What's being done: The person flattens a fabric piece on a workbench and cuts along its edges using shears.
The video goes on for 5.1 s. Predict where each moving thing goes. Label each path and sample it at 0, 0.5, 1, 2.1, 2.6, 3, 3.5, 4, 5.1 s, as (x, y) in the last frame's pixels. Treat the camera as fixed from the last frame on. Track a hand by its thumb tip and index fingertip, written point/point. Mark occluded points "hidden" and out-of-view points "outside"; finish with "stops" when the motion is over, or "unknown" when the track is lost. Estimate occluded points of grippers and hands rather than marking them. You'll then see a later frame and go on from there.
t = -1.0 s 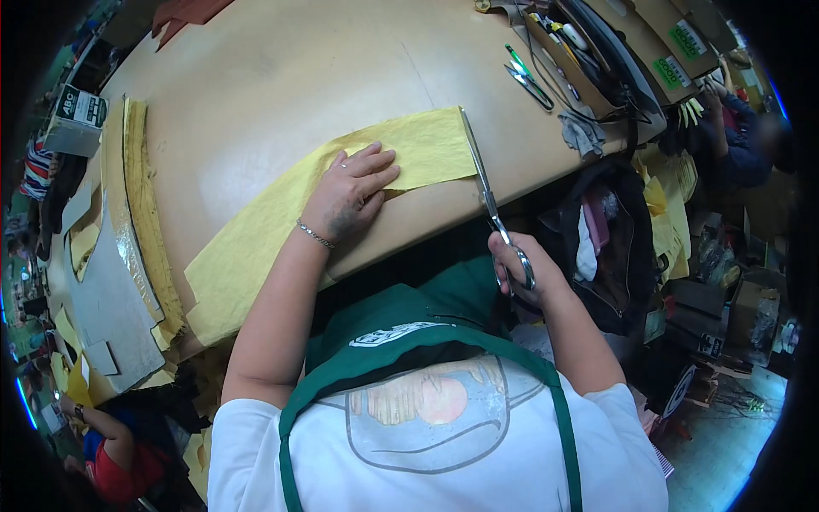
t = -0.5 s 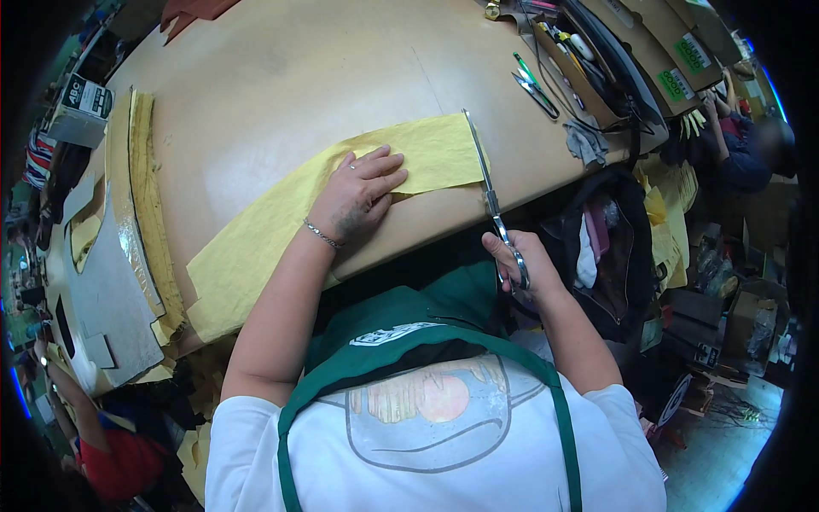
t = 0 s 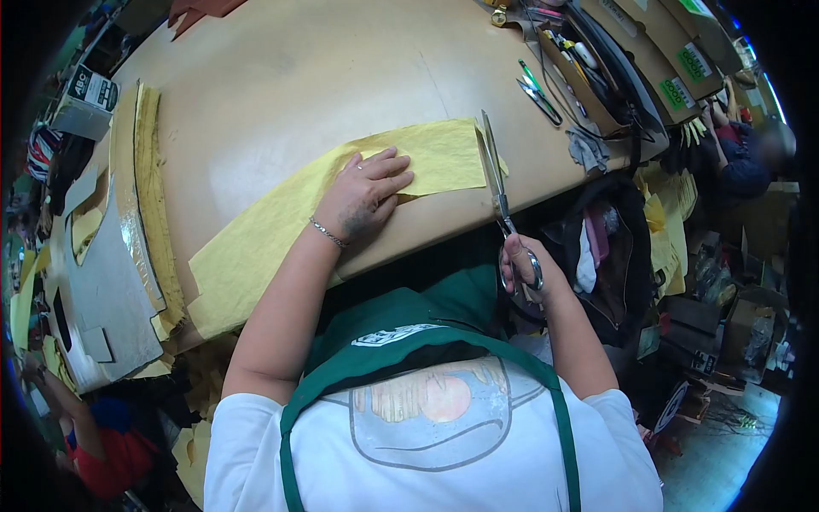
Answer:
yellow fabric piece: (307, 196) (307, 195) (308, 194) (284, 243) (234, 214) (325, 111) (323, 103) (258, 48) (380, 86)
large metal shears: (503, 212) (500, 200) (495, 192) (433, 101) (465, 113) (511, 159) (554, 184) (551, 144) (559, 249)
thin yellow fabric scrap: (503, 165) (503, 165) (503, 165) hidden hidden (494, 149) hidden hidden (538, 268)
left hand: (390, 194)/(410, 176) (393, 195)/(409, 177) (392, 195)/(410, 177) (224, 275)/(200, 257) (148, 218)/(140, 213) (257, 31)/(224, 14) (225, 102)/(209, 94) (281, 85)/(249, 63) (482, 208)/(476, 158)
right hand: (509, 236)/(505, 263) (501, 221)/(509, 251) (492, 215)/(502, 247) (450, 135)/(457, 124) (477, 150)/(488, 146) (501, 203)/(516, 203) (529, 211)/(540, 222) (529, 174)/(549, 180) (543, 289)/(555, 287)

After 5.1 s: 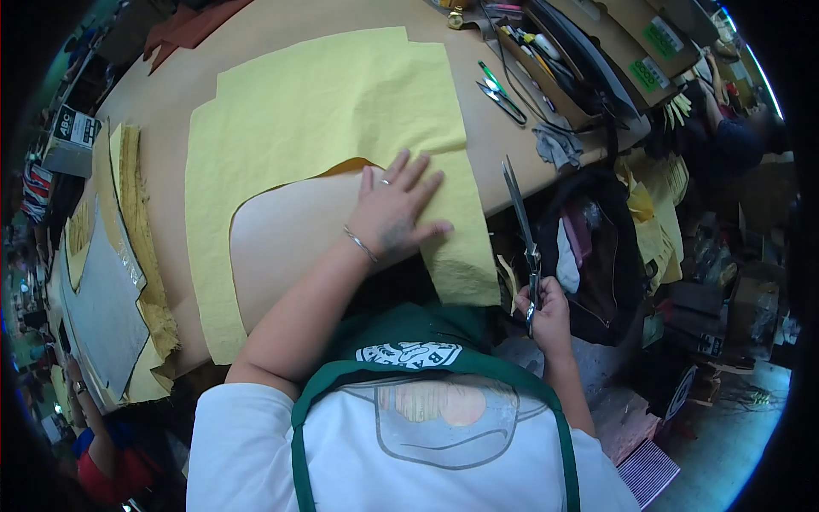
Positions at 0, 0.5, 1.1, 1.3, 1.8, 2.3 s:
yellow fabric piece: (320, 115) (301, 74) (241, 86) (239, 89) (253, 84) (263, 90)
large metal shears: (531, 253) (545, 255) (512, 256) (493, 266) (494, 290) (498, 308)
thin yellow fabric scrap: (511, 275) (506, 284) (473, 268) (468, 274) (474, 278) (474, 282)
left hand: (443, 221)/(433, 171) (337, 92)/(305, 79) (332, 185)/(304, 135) (417, 236)/(409, 189) (408, 197)/(407, 195) (429, 227)/(420, 203)
right hand: (517, 296)/(529, 293) (517, 302)/(528, 293) (501, 306)/(501, 304) (493, 318)/(495, 315) (504, 342)/(504, 337) (509, 337)/(502, 341)

